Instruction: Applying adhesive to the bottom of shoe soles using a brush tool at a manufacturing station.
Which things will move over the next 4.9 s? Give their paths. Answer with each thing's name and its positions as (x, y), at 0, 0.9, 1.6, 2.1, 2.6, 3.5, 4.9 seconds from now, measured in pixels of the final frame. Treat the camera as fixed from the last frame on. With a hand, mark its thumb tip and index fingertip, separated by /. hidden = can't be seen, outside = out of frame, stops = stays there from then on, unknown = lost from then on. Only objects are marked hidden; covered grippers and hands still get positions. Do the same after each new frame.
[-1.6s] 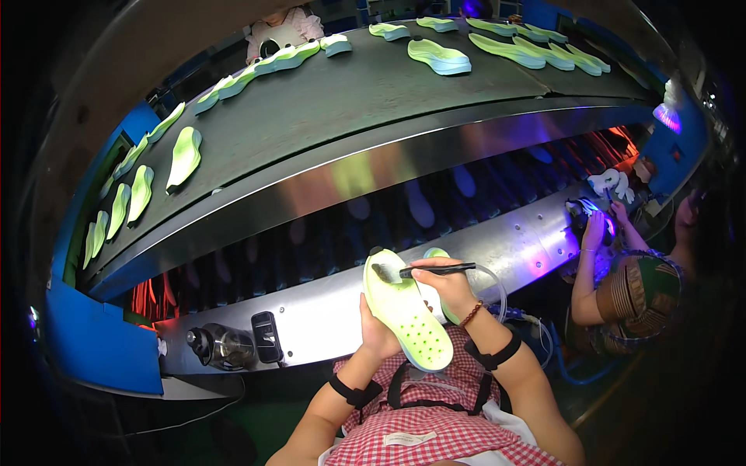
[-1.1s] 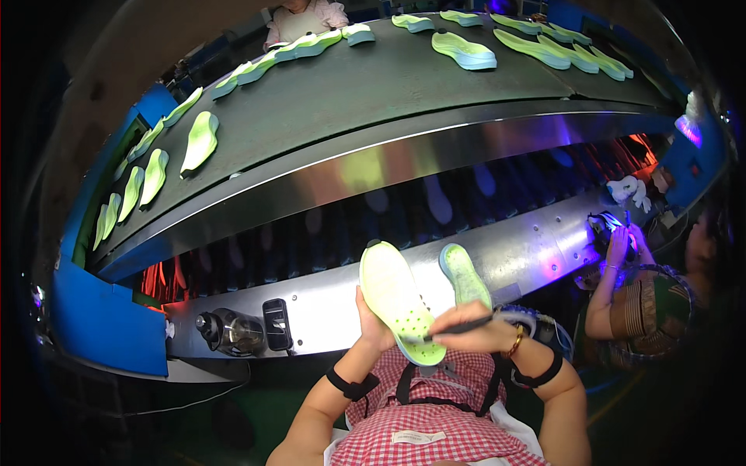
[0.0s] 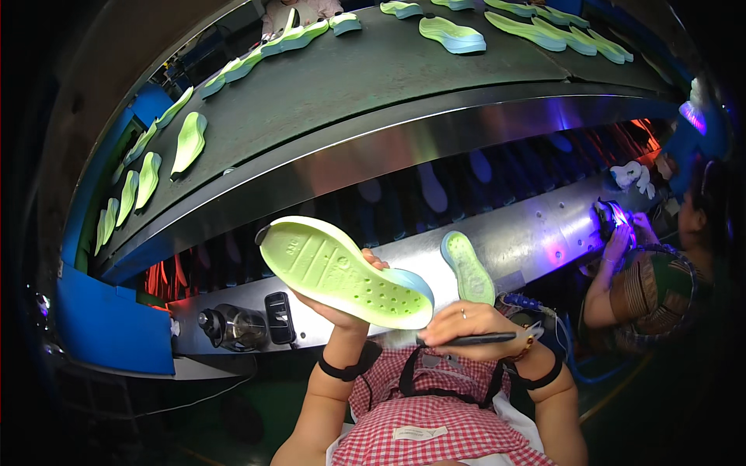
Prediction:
green and blue shoe sole: (344, 274) (389, 236) (436, 298) (399, 289) (352, 281) (361, 277) (377, 213)
black-handled glue brush: (460, 340) (446, 313) (469, 343) (464, 319) (470, 336) (437, 346) (444, 289)
left hand: (291, 283)/(346, 240) (343, 280)/(395, 254) (401, 298)/(426, 296) (329, 290)/(362, 285) (310, 267)/(346, 251) (305, 271)/(357, 235) (337, 251)/(379, 225)
right hand: (442, 350)/(432, 338) (440, 321)/(431, 306) (469, 352)/(452, 349) (465, 332)/(453, 323) (456, 347)/(447, 332) (417, 352)/(408, 343) (433, 298)/(426, 283)

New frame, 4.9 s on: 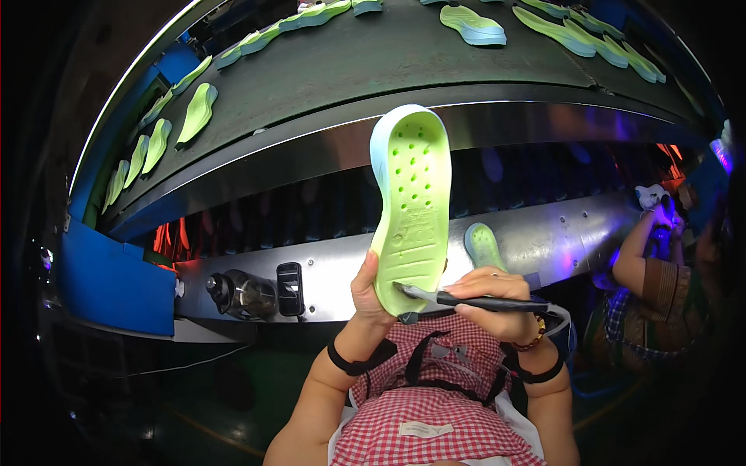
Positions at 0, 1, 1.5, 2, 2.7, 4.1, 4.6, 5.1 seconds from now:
green and blue shoe sole: (413, 212) (449, 291) (436, 273) (453, 268) (457, 266) (440, 261) (434, 256) (429, 262)
black-handled glue brush: (472, 302) (492, 318) (494, 310) (458, 281) (458, 273) (477, 282) (482, 261) (451, 264)
left hand: (367, 249)/(413, 224) (419, 280)/(436, 286) (400, 270)/(422, 272) (422, 273)/(437, 267) (427, 273)/(439, 270) (405, 262)/(430, 258) (399, 258)/(432, 256) (412, 261)/(433, 256)
right hand: (460, 309)/(455, 294) (488, 325)/(472, 319) (484, 325)/(473, 314) (436, 287)/(435, 288) (440, 278)/(441, 282) (470, 288)/(465, 275) (476, 264)/(472, 252) (442, 266)/(444, 249)

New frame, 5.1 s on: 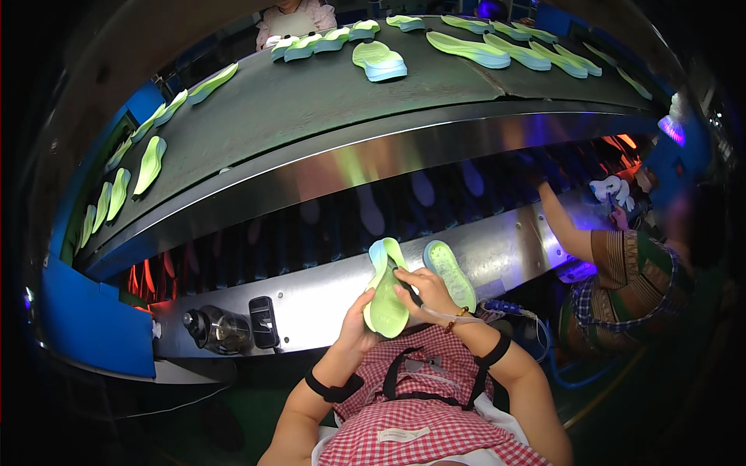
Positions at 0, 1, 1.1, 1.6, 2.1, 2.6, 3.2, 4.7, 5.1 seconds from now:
green and blue shoe sole: (387, 289) (396, 281) (396, 279) (267, 191) hidden hidden hidden hidden hidden
black-handled glue brush: (408, 288) (460, 273) (458, 275) (479, 287) (470, 273) (471, 268) (493, 269) stops
left hand: (370, 290)/(390, 282) (362, 293)/(392, 283) (363, 292)/(394, 281) (229, 226)/(266, 200) (345, 134)/(339, 123) (370, 148)/(358, 135) (379, 147)/(367, 136) (385, 147)/(378, 135) (392, 142)/(385, 132)
right hand: (399, 292)/(399, 275) (479, 261)/(456, 264) (474, 264)/(451, 269) (513, 277)/(492, 279) (495, 274)/(476, 271) (493, 268)/(477, 265) (505, 271)/(498, 269) (514, 266)/(485, 268) (636, 327)/(602, 323)

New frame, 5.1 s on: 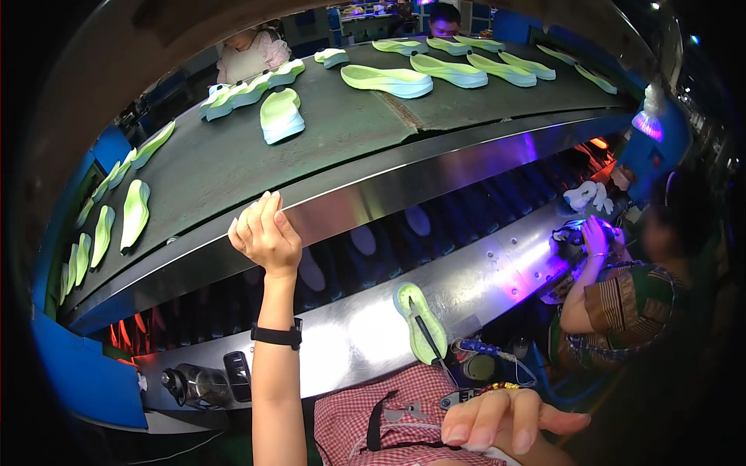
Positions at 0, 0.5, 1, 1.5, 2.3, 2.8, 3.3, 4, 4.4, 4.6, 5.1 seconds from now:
left hand: (280, 207)/(276, 194) (284, 209)/(280, 194) (284, 210)/(279, 196) (283, 212)/(279, 198) (268, 212)/(261, 195) (263, 206)/(258, 189) (258, 204)/(253, 186) (258, 202)/(251, 187) (259, 197)/(254, 181) (274, 202)/(266, 187) (301, 201)/(297, 183)
right hand: (571, 421)/(509, 445) (419, 366)/(378, 354) (373, 362)/(368, 340) (373, 370)/(370, 357) (369, 366)/(364, 345) (370, 356)/(366, 339) (368, 364)/(364, 345) (362, 371)/(357, 349) (365, 361)/(362, 337) (366, 361)/(362, 338) (379, 355)/(370, 334)

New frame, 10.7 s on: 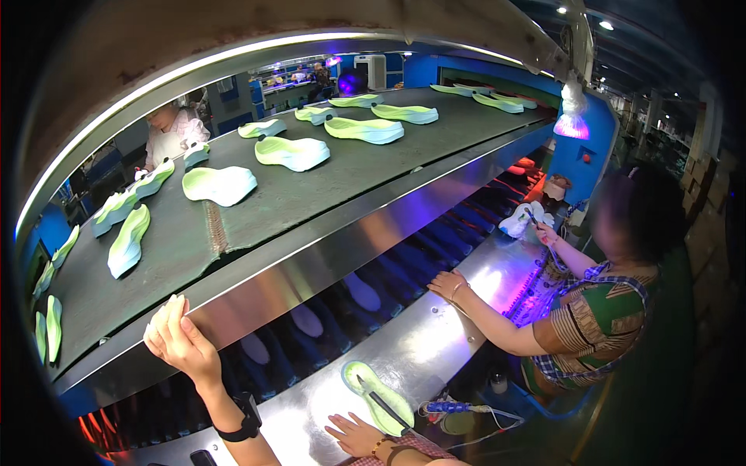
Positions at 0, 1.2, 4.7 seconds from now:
left hand: (183, 318)/(177, 301) (179, 314)/(174, 295) (203, 302)/(200, 289)

